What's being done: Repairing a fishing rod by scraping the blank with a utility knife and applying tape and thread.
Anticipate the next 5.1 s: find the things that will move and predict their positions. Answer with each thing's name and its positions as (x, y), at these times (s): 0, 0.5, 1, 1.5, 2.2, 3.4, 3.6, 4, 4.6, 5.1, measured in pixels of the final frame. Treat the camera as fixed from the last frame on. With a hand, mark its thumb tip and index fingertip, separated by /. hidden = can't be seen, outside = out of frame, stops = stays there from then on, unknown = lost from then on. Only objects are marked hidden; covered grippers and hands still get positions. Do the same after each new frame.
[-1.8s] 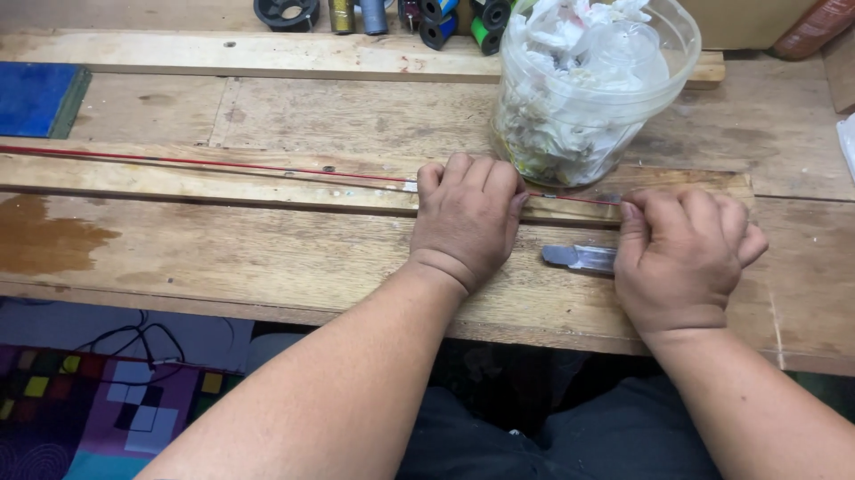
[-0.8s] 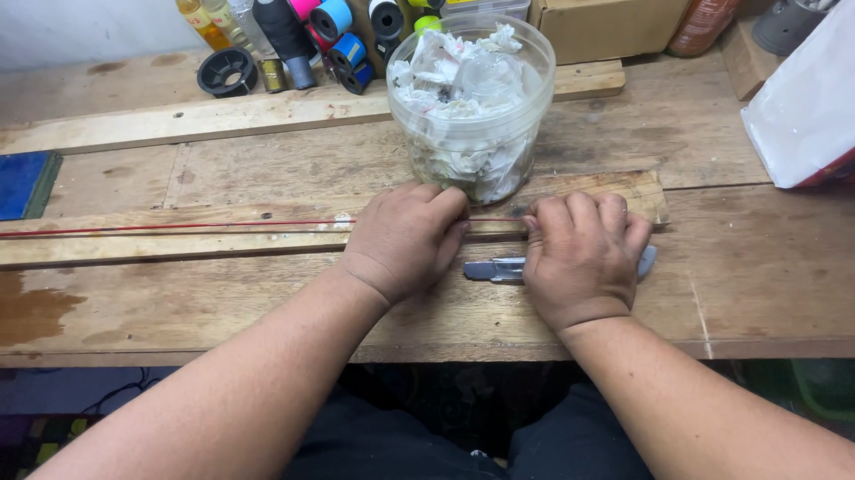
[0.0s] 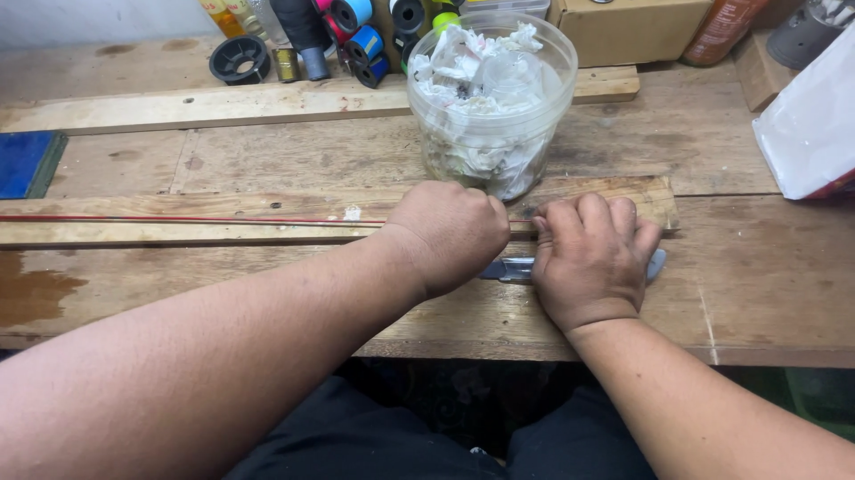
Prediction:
thin red fishing rod: (301, 220) (295, 227) (278, 229) (288, 225) (295, 233) (260, 229) (234, 233) (242, 232) (291, 232) (290, 228)
left hand: (473, 230)/(469, 231) (476, 216)/(467, 230) (474, 220)/(464, 228) (463, 227)/(457, 226) (473, 230)/(470, 245) (469, 223)/(464, 229) (468, 224)/(464, 225) (464, 233)/(460, 222) (467, 234)/(453, 226) (446, 201)/(440, 211)
right hand: (539, 219)/(550, 220) (537, 220)/(549, 221) (533, 222)/(548, 226) (534, 219)/(549, 224) (531, 223)/(547, 224) (527, 222)/(546, 223) (525, 221)/(545, 223) (524, 225)/(543, 226) (523, 226)/(542, 230) (534, 228)/(542, 225)

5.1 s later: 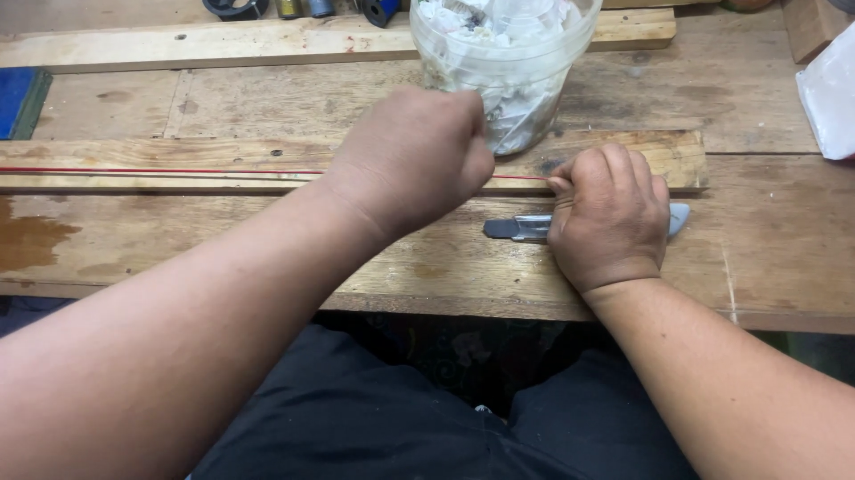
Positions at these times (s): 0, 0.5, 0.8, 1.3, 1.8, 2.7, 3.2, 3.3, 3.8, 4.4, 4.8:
thin red fishing rod: (294, 172) (358, 172) (292, 167) (331, 166) (335, 172) (328, 171) (323, 158) (318, 157) (316, 164) (321, 178) (296, 174)
left hand: (466, 143)/(459, 155) outside/(423, 33) (419, 84)/(432, 98) (471, 171)/(468, 174) (478, 174)/(465, 178) (477, 177)/(461, 179) (475, 162)/(469, 164) (474, 160)/(467, 161) (513, 189)/(495, 200) (505, 201)/(493, 204) (486, 185)/(474, 191)

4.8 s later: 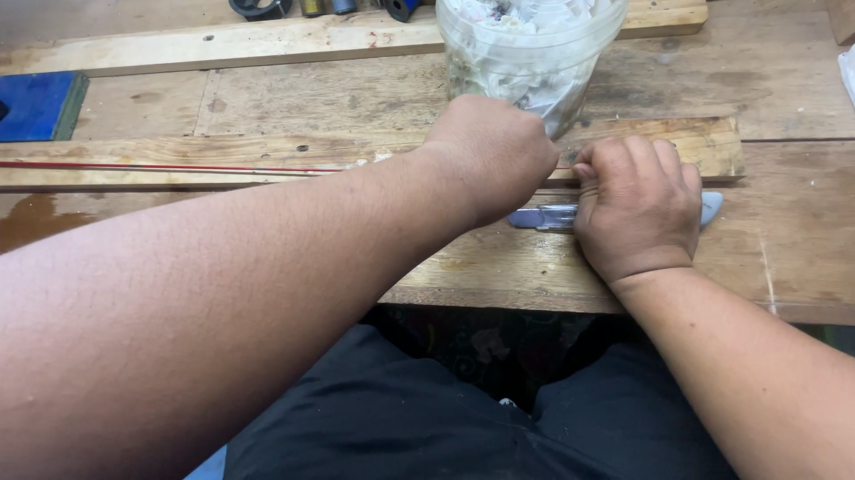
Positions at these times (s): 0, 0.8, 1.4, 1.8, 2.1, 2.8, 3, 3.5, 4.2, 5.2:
thin red fishing rod: (314, 171) (316, 168) (297, 168) (282, 168) (238, 171) (291, 168) (284, 172) (246, 178) (370, 168) (351, 167)
left hand: (506, 177)/(493, 184) (506, 174)/(487, 181) (498, 158)/(487, 171) (499, 157)/(492, 167) (501, 148)/(490, 161) (494, 171)/(482, 167) (494, 172)/(485, 170) (495, 169)/(478, 173) (478, 26)/(476, 62) (490, 168)/(486, 170)

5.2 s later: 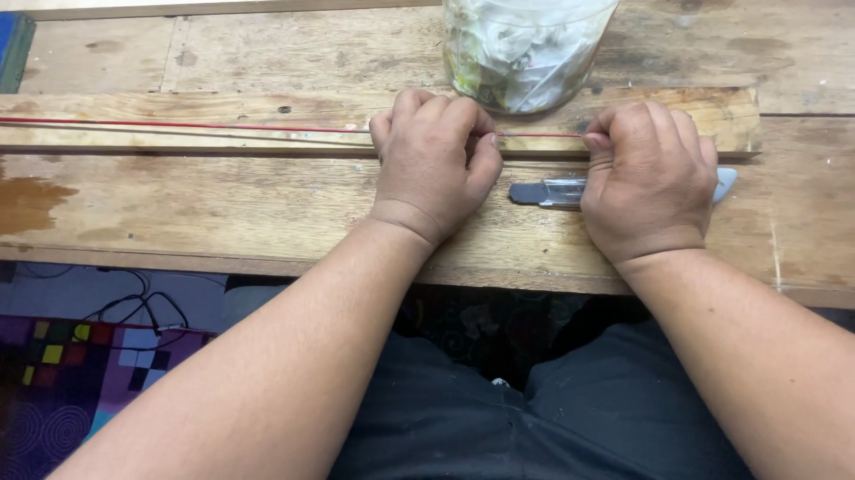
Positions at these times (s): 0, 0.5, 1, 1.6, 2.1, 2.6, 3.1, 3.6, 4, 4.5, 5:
thin red fishing rod: (334, 131) (327, 129) (315, 125) (315, 128) (309, 125) (316, 127) (338, 129) (340, 131) (331, 130) stops
clear and grey utility knife: (573, 192) (573, 192) (573, 192) (573, 192) (573, 192) (573, 192) (573, 192) (573, 192) (573, 192) (588, 186) (615, 217)
right hand: (595, 129)/(605, 130) (595, 128)/(606, 129) (596, 129)/(604, 127) (592, 133)/(602, 131) (592, 132)/(602, 130) (592, 133)/(600, 134) (591, 132)/(596, 134) (588, 132)/(600, 138) (594, 133)/(625, 95) (568, 197)/(588, 156) (640, 135)/(658, 108)

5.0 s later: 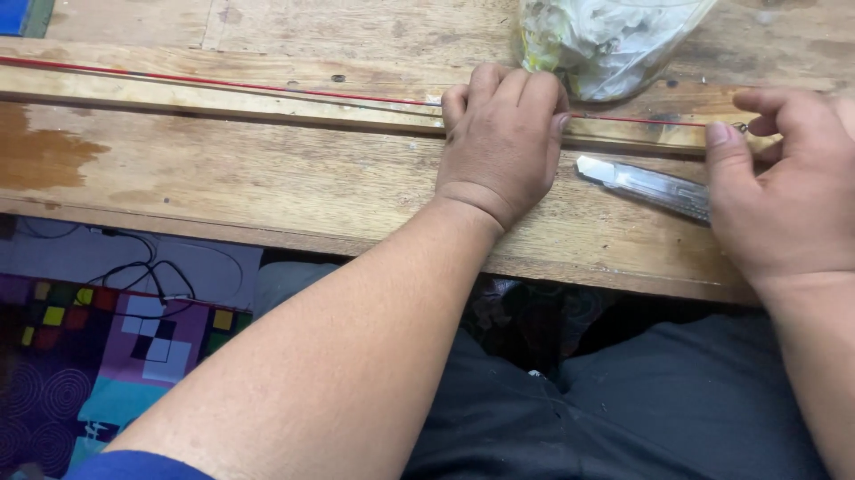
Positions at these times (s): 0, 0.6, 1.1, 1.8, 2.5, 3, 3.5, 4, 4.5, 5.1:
thin red fishing rod: (387, 100) (399, 99) (408, 98) (391, 106) (376, 108) (216, 112) (265, 99) (264, 99) (240, 98) (670, 133)
left hand: (562, 112)/(556, 109) (569, 112)/(566, 110) (580, 112)/(574, 112) (581, 135)/(576, 136) (591, 123)/(585, 118) (619, 135)/(607, 124) (615, 124)/(606, 123) (600, 106)/(590, 115) (601, 109)/(579, 109) (593, 140)/(576, 131)
right hand: (726, 130)/(750, 101) (739, 117)/(755, 132) (725, 125)/(745, 141) (749, 173)/(750, 192) (768, 120)/(766, 145) (764, 120)/(775, 138) (769, 120)/(774, 142) stops

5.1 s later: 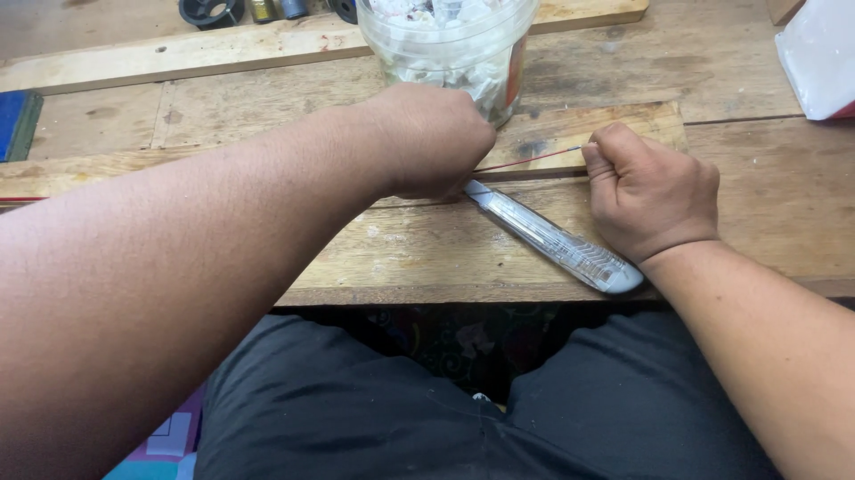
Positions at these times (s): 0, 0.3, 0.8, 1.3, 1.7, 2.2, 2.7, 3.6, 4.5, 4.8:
thin red fishing rod: (514, 163) (511, 168) (509, 163) (497, 160) (186, 184) (188, 189) (187, 192) (174, 191) (509, 175) (512, 176)
left hand: (446, 178)/(433, 172) (454, 182)/(435, 191) (456, 166)/(440, 176) (446, 155)/(439, 164) (453, 156)/(443, 161) (456, 156)/(447, 163) (448, 162)/(449, 165) (451, 181)/(445, 182) (449, 186)/(437, 186) (451, 188)/(439, 188)
right hand: (601, 140)/(608, 162) (600, 141)/(604, 158) (600, 137)/(601, 149) (600, 141)/(597, 145) (590, 141)/(598, 159) stops

